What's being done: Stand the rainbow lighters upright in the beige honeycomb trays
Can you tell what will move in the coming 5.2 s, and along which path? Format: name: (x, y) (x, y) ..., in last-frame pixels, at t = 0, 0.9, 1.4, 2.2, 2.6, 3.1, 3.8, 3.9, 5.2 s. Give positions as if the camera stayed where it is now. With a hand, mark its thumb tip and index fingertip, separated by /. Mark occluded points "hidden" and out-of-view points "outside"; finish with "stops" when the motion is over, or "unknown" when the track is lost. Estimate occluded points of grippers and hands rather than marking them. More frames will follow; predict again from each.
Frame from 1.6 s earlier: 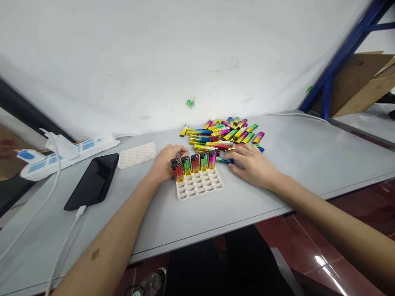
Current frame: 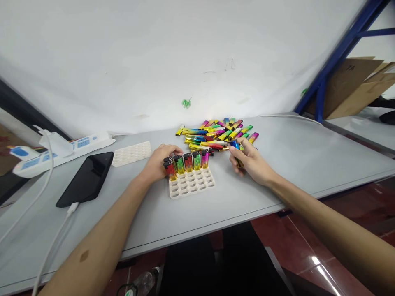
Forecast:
blue and gold lighter: (237, 154) (243, 154) (236, 154) (181, 170) stops
blue and gold lighter: (239, 155) (239, 155) (239, 155) (239, 155) (239, 155) (239, 155) (256, 159) (252, 153) (228, 146)
right hand: (231, 146)/(232, 149) (239, 139)/(245, 159) (236, 145)/(232, 156) (180, 171)/(182, 160) (181, 169)/(182, 159) (185, 172)/(184, 165) (255, 160)/(255, 154) (249, 157)/(249, 155) (226, 131)/(224, 149)

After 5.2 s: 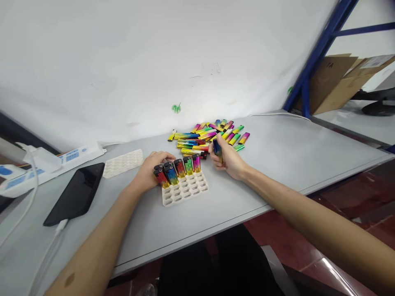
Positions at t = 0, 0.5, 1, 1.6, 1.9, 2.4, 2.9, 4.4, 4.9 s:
blue and gold lighter: (217, 149) (219, 150) (219, 150) (205, 161) (186, 172) (186, 172) (182, 171) stops
green and gold lighter: (239, 148) (239, 148) (239, 148) (239, 148) (239, 148) (239, 148) (239, 148) (221, 146) (225, 150)
right hand: (214, 135)/(215, 152) (216, 136)/(220, 155) (217, 136)/(216, 155) (207, 157)/(208, 152) (188, 179)/(190, 174) (189, 172)/(190, 171) (209, 155)/(205, 150) (214, 142)/(218, 152) (220, 137)/(226, 157)

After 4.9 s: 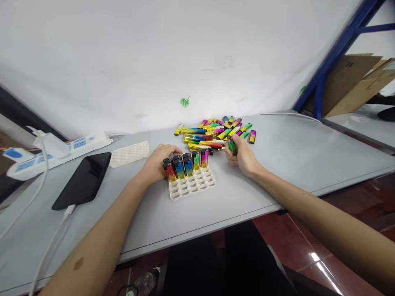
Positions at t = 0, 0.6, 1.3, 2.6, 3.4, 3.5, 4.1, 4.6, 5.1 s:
green and gold lighter: (233, 147) (227, 150) (205, 165) (198, 163) stops
red and gold lighter: (229, 146) (229, 146) (229, 146) (230, 147) (242, 144) (243, 141) (240, 144) (236, 146) (237, 146)
right hand: (230, 133)/(235, 154) (227, 138)/(223, 151) (208, 166)/(209, 158) (235, 149)/(234, 146) (232, 142)/(239, 141) (232, 143)/(236, 141) (235, 144)/(241, 150) (232, 147)/(241, 153) (234, 146)/(242, 154)

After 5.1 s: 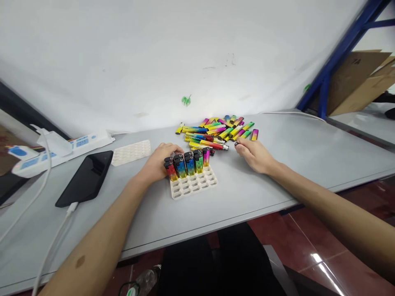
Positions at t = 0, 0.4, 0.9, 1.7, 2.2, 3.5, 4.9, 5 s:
red and gold lighter: (238, 145) (235, 143) (214, 157) (211, 160) (207, 159) stops
magenta and gold lighter: (255, 135) (255, 135) (255, 135) (255, 135) (255, 135) (254, 138) (254, 145) (254, 145)
right hand: (235, 145)/(244, 152) (233, 145)/(235, 147) (218, 155)/(220, 153) (212, 157)/(215, 159) (224, 145)/(222, 156) (249, 139)/(248, 143) (252, 136)/(257, 151) (252, 136)/(256, 151)

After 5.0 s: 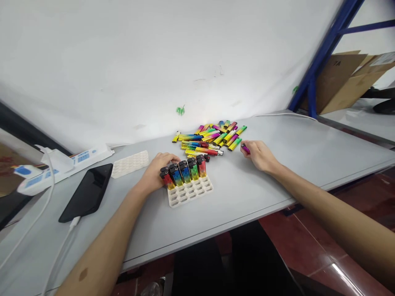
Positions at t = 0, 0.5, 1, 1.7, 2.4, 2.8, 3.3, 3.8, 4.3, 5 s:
magenta and gold lighter: (246, 150) (219, 174) (166, 188) stops
red and gold lighter: (208, 150) (208, 150) (208, 150) (208, 150) (208, 150) (208, 150) (209, 150) (234, 136) (231, 144) (231, 148)
left hand: (174, 171)/(179, 165) (174, 173)/(180, 166) (176, 176)/(180, 167) (175, 176)/(180, 167) (180, 162)/(181, 165) (178, 162)/(180, 165) (177, 162)/(179, 165) (177, 162)/(179, 166) (176, 162)/(178, 166) (173, 162)/(175, 165)
right hand: (244, 141)/(249, 155) (217, 170)/(222, 168) (167, 189)/(170, 181) (170, 190)/(184, 185) (215, 156)/(213, 149) (216, 158)/(212, 152) (216, 153)/(215, 150) (233, 130)/(232, 137) (234, 131)/(225, 145) (231, 134)/(232, 155)

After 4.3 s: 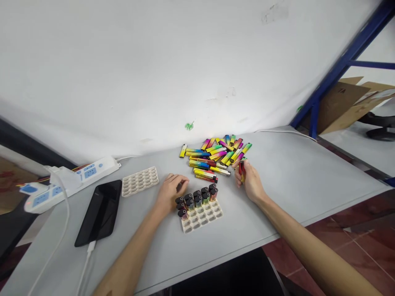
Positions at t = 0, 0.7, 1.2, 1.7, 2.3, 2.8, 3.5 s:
red and gold lighter: (241, 170) (241, 174) (240, 173) (230, 194) (194, 214) (192, 210) (192, 210)
right hand: (245, 159)/(234, 169) (242, 162)/(241, 181) (245, 162)/(235, 177) (227, 197)/(229, 191) (191, 217)/(194, 210) (216, 176)/(215, 177) (227, 164)/(227, 162)

